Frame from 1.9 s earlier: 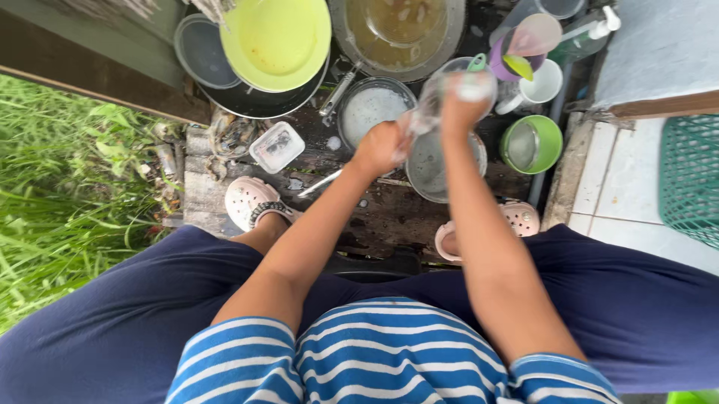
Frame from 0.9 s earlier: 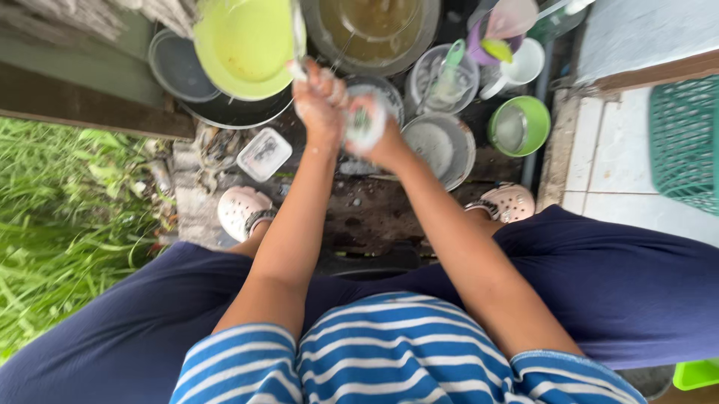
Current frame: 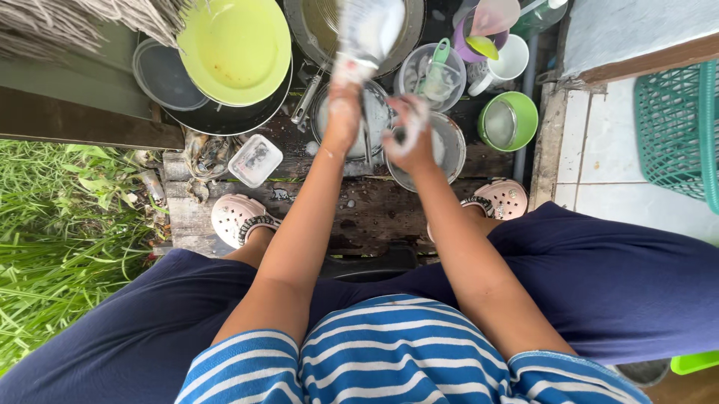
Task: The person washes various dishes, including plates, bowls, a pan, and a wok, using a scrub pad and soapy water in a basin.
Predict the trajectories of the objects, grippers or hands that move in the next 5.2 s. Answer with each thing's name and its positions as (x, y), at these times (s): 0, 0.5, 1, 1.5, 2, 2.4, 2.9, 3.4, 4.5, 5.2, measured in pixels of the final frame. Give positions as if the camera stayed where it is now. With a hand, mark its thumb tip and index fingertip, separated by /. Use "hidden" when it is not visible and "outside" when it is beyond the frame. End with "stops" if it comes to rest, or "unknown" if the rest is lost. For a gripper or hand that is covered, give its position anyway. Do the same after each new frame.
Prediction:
metal spatula: (357, 65) (596, 10) (537, 5) outside stops
green scrub pad: (401, 132) (405, 151) (405, 151) (405, 151) (404, 150) (416, 144) (407, 134) (407, 134) (417, 135) outside
wire skimmer strainer: (331, 22) (331, 22) (331, 22) (331, 22) (331, 22) (331, 22) (331, 22) outside outside (302, 67)
yellow-green plate stack: (234, 47) (234, 47) (234, 47) (234, 47) (224, 40) (216, 53) (220, 65) stops
left hand: (355, 82)/(357, 63) (366, 64)/(346, 27) (341, 67)/(338, 38) (310, 62)/(302, 39) (274, 97)/(261, 75) (247, 107)/(237, 91) (316, 92)/(307, 68) (316, 74)/(308, 59) (338, 42)/(332, 47) (364, 106)/(344, 104)
right hand: (387, 130)/(392, 102) (582, 4)/(574, 6) (511, 17)/(514, 12) (483, 66)/(521, 56) (395, 159)/(406, 138) (401, 162)/(422, 122) (404, 22)/(406, 2) outside (400, 151)/(414, 128) outside

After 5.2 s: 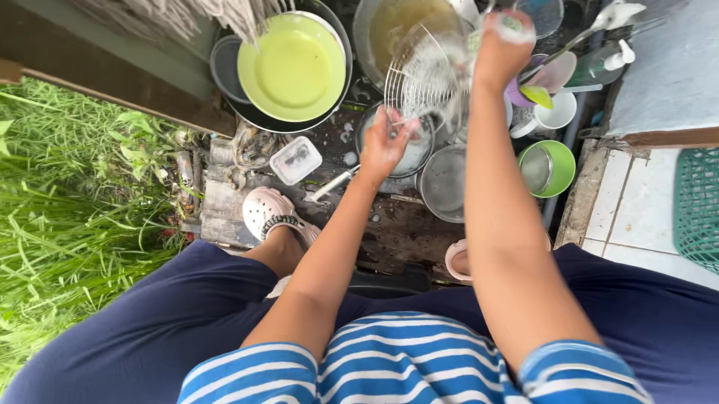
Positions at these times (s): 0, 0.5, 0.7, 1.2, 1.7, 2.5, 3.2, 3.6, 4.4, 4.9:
green scrub pad: (503, 27) (417, 80) (465, 26) (487, 81) (489, 92) (517, 128) (591, 161) (572, 144) (573, 131) (562, 129)
wire skimmer strainer: (427, 76) (410, 86) (417, 80) (417, 67) (421, 81) (481, 65) (597, 100) (586, 90) (569, 91) (569, 91)
left hand: (414, 127)/(395, 122) (402, 128)/(384, 116) (405, 124)/(392, 126) (390, 118)/(385, 119) (377, 106)/(382, 113) (465, 96)/(468, 96) (467, 134)/(470, 112) (377, 92)/(358, 86) (377, 87)/(365, 88) (373, 80)/(358, 69)
right hand: (457, 27)/(483, 14) (418, 64)/(440, 45) (450, 30)/(475, 12) (462, 75)/(487, 63) (497, 98)/(487, 84) (537, 118)/(519, 100) (614, 152)/(589, 138) (593, 150)/(587, 142) (605, 150)/(603, 138) (595, 142)/(593, 133)

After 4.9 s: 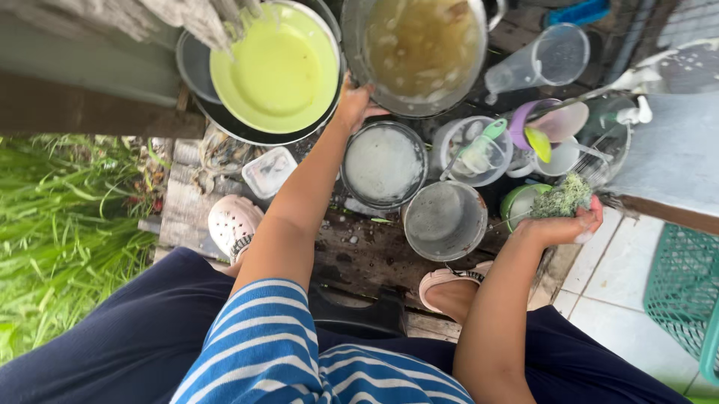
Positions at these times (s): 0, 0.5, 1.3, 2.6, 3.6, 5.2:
green scrub pad: (562, 199) (543, 173) (485, 139) (460, 151) (432, 185) (447, 146)
metal wok: (416, 43) (381, 43) (251, 152) (183, 194) (153, 224) (415, 24)
left hand: (373, 87)/(360, 69) (342, 98)/(325, 75) (271, 213)/(256, 205) (214, 227)/(206, 222) (184, 236)/(185, 217) (365, 55)/(356, 42)
right hand: (592, 213)/(593, 201) (582, 177)/(583, 162) (533, 132)/(540, 116) (514, 134)/(515, 114) (454, 154)/(450, 150) outside

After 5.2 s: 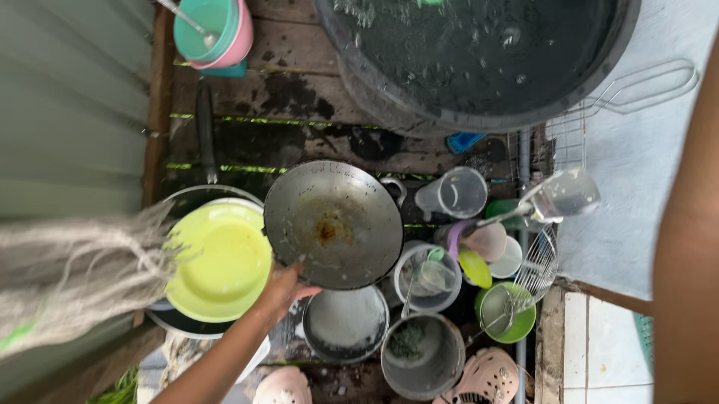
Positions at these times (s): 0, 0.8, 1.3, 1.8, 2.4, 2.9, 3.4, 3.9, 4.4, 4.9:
green scrub pad: (406, 340) (406, 340) (406, 340) (424, 379) (418, 385) stops
metal wok: (334, 224) (332, 215) (342, 239) (344, 241) (344, 241) (344, 241) (344, 239) (278, 265) (296, 256) (298, 245)
green dish soap pump bottle: (511, 213) (511, 213) (511, 213) (511, 213) (511, 213) (547, 236) (654, 341) (408, 282) (397, 243) (394, 248)
left hand: (301, 257)/(292, 243) (299, 267)/(269, 248) (317, 310)/(281, 288) (307, 314)/(281, 289) (261, 357)/(259, 332) (306, 295)/(310, 293) (329, 277)/(315, 259) (269, 303)/(255, 291) (283, 298)/(271, 288) (285, 290)/(265, 277)

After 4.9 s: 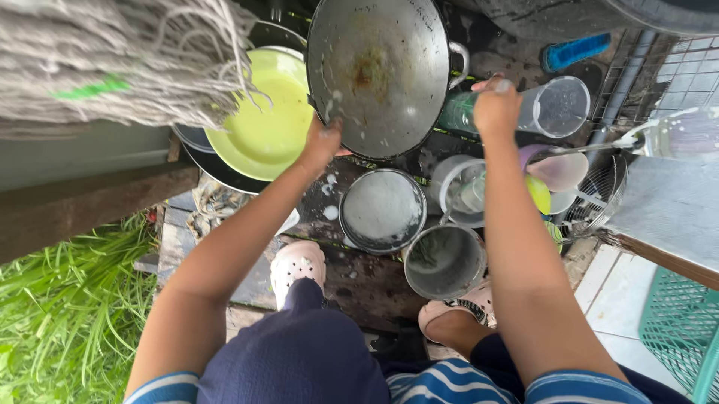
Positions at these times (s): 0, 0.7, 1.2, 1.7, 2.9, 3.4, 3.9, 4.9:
green scrub pad: (426, 252) (426, 252) (426, 252) (426, 252) (470, 218) (332, 157) (409, 102) (447, 71)
metal wok: (377, 70) (384, 62) (405, 67) (400, 76) (371, 127) (387, 148) (387, 140) (409, 149)
green dish soap pump bottle: (466, 112) (564, 148) outside (632, 127) (570, 129) stops
left hand: (341, 120)/(321, 102) (343, 118)/(337, 110) (356, 127)/(360, 124) (337, 143)/(337, 139) (326, 189)/(328, 184) (328, 211)/(334, 202) (331, 214)/(333, 181) (344, 212)/(339, 206)
right hand: (496, 77)/(477, 92) (599, 172)/(603, 140) outside (699, 135)/(715, 126) (471, 226)/(489, 215) (344, 162)/(351, 142) (396, 118)/(415, 92) (407, 89)/(434, 71)

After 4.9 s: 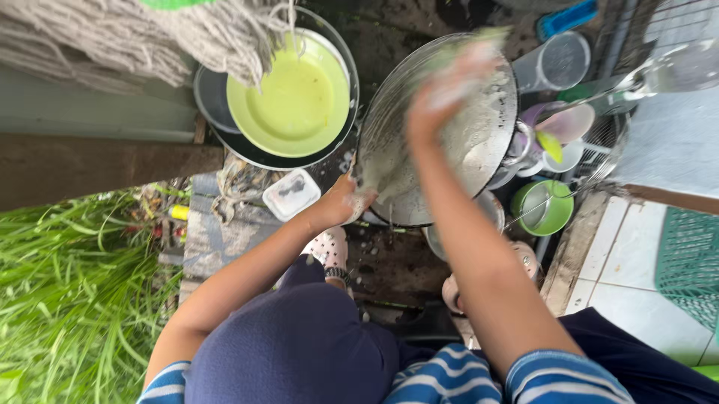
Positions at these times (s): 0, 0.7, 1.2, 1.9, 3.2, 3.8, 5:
green scrub pad: (470, 54) (395, 97) (382, 132) (396, 121) (354, 134) (403, 109) (461, 215)
metal wok: (438, 129) (410, 88) (412, 100) (411, 92) (420, 94) (389, 97) (445, 64)
left hand: (372, 196)/(365, 191) (350, 180)/(348, 162) (352, 191)/(355, 181) (352, 181)/(334, 135) (358, 180)/(344, 137) (343, 183)/(347, 184) (407, 90)/(413, 88)
right hand: (432, 73)/(456, 55) (403, 111)/(409, 88) (395, 132)/(401, 124) (397, 130)/(399, 117) (360, 143)/(356, 113) (394, 122)/(388, 88) (436, 235)/(456, 203)

